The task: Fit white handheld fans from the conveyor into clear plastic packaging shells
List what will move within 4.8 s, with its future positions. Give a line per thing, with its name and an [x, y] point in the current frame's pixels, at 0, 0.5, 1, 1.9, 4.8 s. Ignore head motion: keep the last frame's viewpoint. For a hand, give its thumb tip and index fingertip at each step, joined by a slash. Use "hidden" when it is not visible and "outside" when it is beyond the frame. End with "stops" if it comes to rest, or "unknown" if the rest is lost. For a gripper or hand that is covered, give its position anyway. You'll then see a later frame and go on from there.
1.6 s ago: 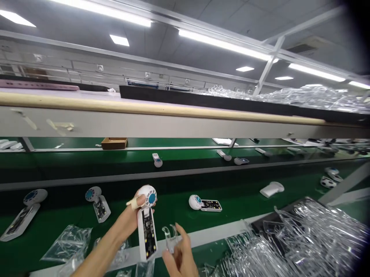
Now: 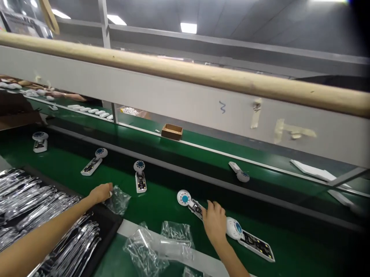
white handheld fan with blue hub: [192, 205] [46, 162] stops
clear plastic shell: [197, 209] [48, 168] stops
small clear plastic bag: [118, 200] [139, 225] [142, 241] [137, 275] hidden
small clear plastic bag: [176, 239] [173, 248] [145, 260] outside hidden
left hand: [114, 194]/[112, 193] [131, 215]/[133, 214] [129, 239]/[137, 230] outside unknown
right hand: [203, 207]/[203, 203] [179, 238]/[174, 243] [150, 244]/[147, 228] outside [155, 198]/[161, 196]

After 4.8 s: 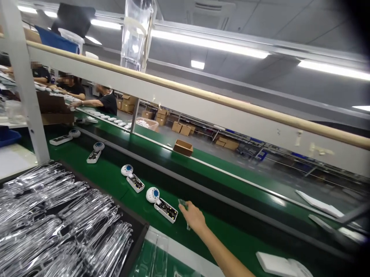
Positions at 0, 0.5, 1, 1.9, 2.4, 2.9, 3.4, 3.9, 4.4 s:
white handheld fan with blue hub: [161, 204] [161, 204] [151, 192] [224, 226] [232, 248] [266, 259] [172, 182] [165, 178] [165, 178]
white handheld fan with blue hub: [283, 266] [283, 266] [283, 266] [283, 266] [283, 266] [283, 266] [283, 266] [219, 209] [223, 207]
clear plastic shell: [185, 213] [203, 229] [215, 234] [272, 255] outside [318, 266] [177, 192] [164, 183] [164, 183]
clear plastic shell: hidden hidden hidden hidden hidden hidden [164, 261] [160, 256] [210, 251]
right hand: [181, 208]/[184, 207] [202, 256]/[183, 239] unknown

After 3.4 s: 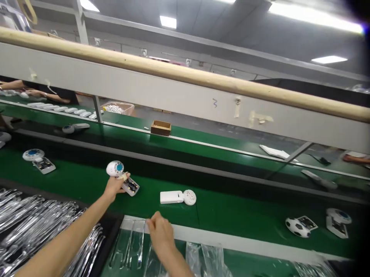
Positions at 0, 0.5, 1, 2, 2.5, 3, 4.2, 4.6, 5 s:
white handheld fan with blue hub: [123, 178] outside stops
white handheld fan with blue hub: [178, 198] [172, 194] [162, 189] [142, 210] [152, 193] [107, 169] stops
clear plastic shell: [130, 186] [111, 182] [111, 182] hidden hidden hidden hidden hidden hidden
clear plastic shell: [137, 242] [136, 238] [172, 221] [157, 218] [161, 206] [110, 174] stops
left hand: [130, 174]/[127, 175] [166, 190]/[166, 178] [174, 182]/[172, 174] [189, 225]/[179, 210] [186, 202]/[182, 199] unknown
right hand: [151, 218]/[149, 220] [134, 252]/[138, 249] [180, 228]/[182, 213] [201, 227]/[192, 218] [225, 230]/[215, 237] outside [234, 265]/[236, 255] outside outside

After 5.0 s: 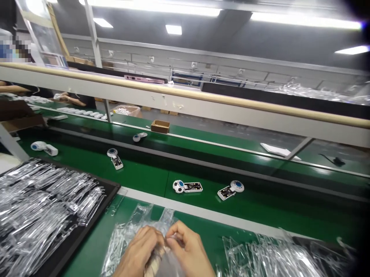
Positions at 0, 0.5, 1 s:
clear plastic bag of shells: [166, 258] [127, 231] [118, 222]
left hand: [153, 246]/[160, 247] [101, 221]/[104, 225] [105, 212]/[109, 216]
right hand: [168, 243]/[166, 245] [150, 206]/[150, 205] [135, 199]/[133, 202]

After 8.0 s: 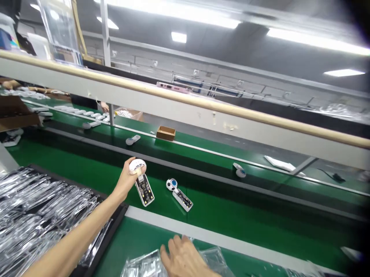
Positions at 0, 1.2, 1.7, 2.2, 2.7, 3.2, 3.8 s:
white handheld fan with blue hub: [142, 182] [160, 228] [170, 246] [203, 212] [188, 204] stops
clear plastic shell: hidden [176, 246] [194, 255] [213, 220] [196, 212] stops
crumpled clear plastic bag: hidden hidden hidden [191, 262] [186, 267] [175, 267] outside
left hand: [145, 167]/[137, 159] [189, 240]/[180, 223] [214, 245]/[200, 233] [193, 232]/[184, 235] [189, 241]/[186, 237] [170, 233]/[165, 240] [127, 245]/[124, 248]
right hand: [165, 261]/[163, 248] [186, 266]/[185, 232] [228, 238]/[215, 250] [228, 218]/[230, 220] [227, 273]/[221, 262] [221, 262]/[215, 249] outside

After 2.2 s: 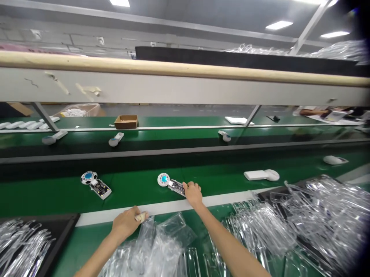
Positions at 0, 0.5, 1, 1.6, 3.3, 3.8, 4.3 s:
white handheld fan with blue hub: [172, 185] [159, 183] stops
clear plastic shell: [178, 189] [162, 188] stops
crumpled clear plastic bag: [172, 239] [168, 241] [141, 259] outside outside outside [149, 276]
crumpled clear plastic bag: [145, 239] [143, 244] [106, 260] outside [120, 275] [117, 270] [109, 271]
left hand: [147, 211]/[139, 217] [145, 220]/[144, 217] [98, 230]/[98, 238] [21, 275]/[25, 276] [114, 243]/[113, 254] [107, 246]/[112, 248] [104, 245]/[110, 248]
right hand: [184, 184]/[188, 185] [184, 229]/[181, 222] [158, 231]/[156, 221] outside [159, 238]/[159, 241] [176, 259]/[172, 238] [170, 248]/[164, 244]

